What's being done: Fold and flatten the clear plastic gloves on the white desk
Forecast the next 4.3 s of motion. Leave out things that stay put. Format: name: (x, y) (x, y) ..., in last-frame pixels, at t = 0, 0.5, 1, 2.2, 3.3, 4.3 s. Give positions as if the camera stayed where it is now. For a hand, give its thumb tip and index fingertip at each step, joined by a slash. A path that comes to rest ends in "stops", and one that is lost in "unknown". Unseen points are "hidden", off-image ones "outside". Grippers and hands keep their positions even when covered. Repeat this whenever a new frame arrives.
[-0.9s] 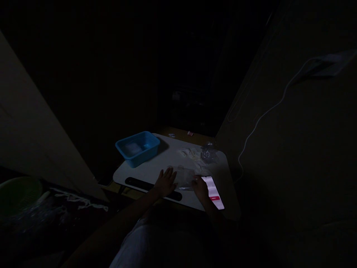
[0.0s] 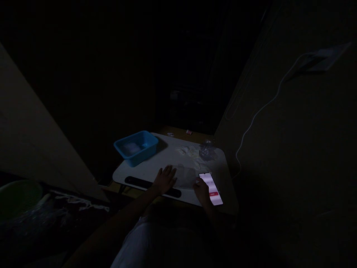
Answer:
left hand: (175, 180)/(176, 169) (174, 180)/(175, 170) (174, 180)/(174, 170) (180, 182)/(182, 172) (177, 178)/(177, 169) (179, 180)/(184, 171)
right hand: (195, 185)/(193, 180) (195, 187)/(192, 183) (180, 181)/(182, 171) (183, 181)/(189, 172) stops

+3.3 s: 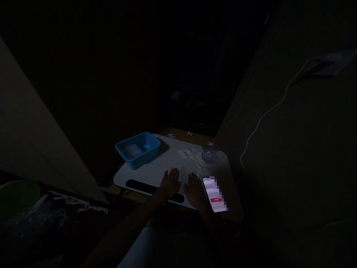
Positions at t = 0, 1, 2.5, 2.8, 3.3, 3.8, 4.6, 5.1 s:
left hand: (180, 182)/(180, 172) (182, 183)/(187, 174) (178, 181)/(180, 172) (179, 181)/(179, 172) (178, 180)/(178, 171) (181, 181)/(184, 172) (176, 181)/(177, 171) (175, 181)/(177, 171)
right hand: (184, 185)/(189, 175) (187, 184)/(191, 176) (180, 185)/(184, 175) (186, 185)/(192, 175) (186, 184)/(192, 175) (187, 184)/(192, 175) (191, 183)/(194, 174) (176, 183)/(180, 173)

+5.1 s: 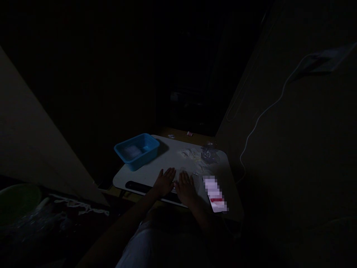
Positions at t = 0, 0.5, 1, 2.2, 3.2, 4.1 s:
right hand: (176, 183)/(180, 173) (185, 184)/(191, 175) (186, 183)/(191, 175) (190, 182)/(194, 174) (187, 182)/(192, 174) (187, 182)/(193, 174)

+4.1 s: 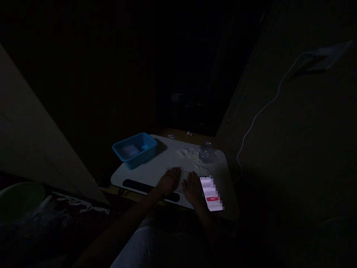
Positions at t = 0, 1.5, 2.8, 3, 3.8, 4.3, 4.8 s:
clear plastic glove: (182, 178) (176, 177) (178, 177) (178, 175) (175, 179) stops
left hand: (177, 180)/(180, 171) (174, 198)/(184, 186) (180, 188)/(184, 184) (183, 185)/(183, 183) (172, 171)/(171, 173) (168, 180)/(170, 176) (168, 176)/(168, 176)
right hand: (183, 181)/(190, 173) (184, 180)/(183, 173) (195, 187)/(196, 182) unknown

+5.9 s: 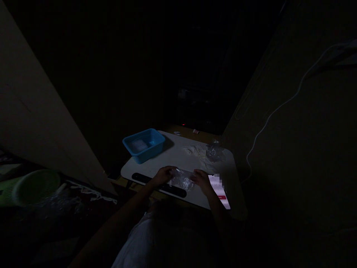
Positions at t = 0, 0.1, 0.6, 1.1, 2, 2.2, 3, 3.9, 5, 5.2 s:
right hand: (193, 173)/(195, 170) (192, 174)/(194, 170) (191, 176)/(193, 171) (191, 176)/(193, 170) (187, 178)/(185, 170) (175, 181)/(175, 171) (194, 176)/(198, 169) (196, 178)/(197, 172) (176, 179)/(176, 170) (182, 178)/(184, 169)

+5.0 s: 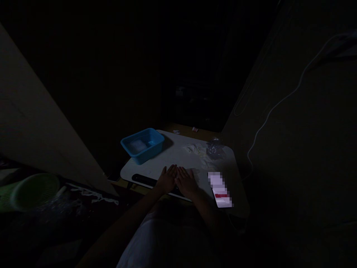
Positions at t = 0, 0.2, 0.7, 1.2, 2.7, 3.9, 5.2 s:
left hand: (177, 179)/(179, 169) (178, 179)/(179, 168) (178, 178)/(179, 168) (179, 180)/(180, 168) (173, 171)/(174, 175) (183, 172)/(179, 175) (179, 175)/(182, 176)
right hand: (176, 179)/(177, 169) (183, 177)/(185, 168) (193, 174)/(197, 166) (190, 174)/(187, 166) (185, 174)/(184, 174) (189, 172)/(188, 174) (193, 171)/(189, 171)

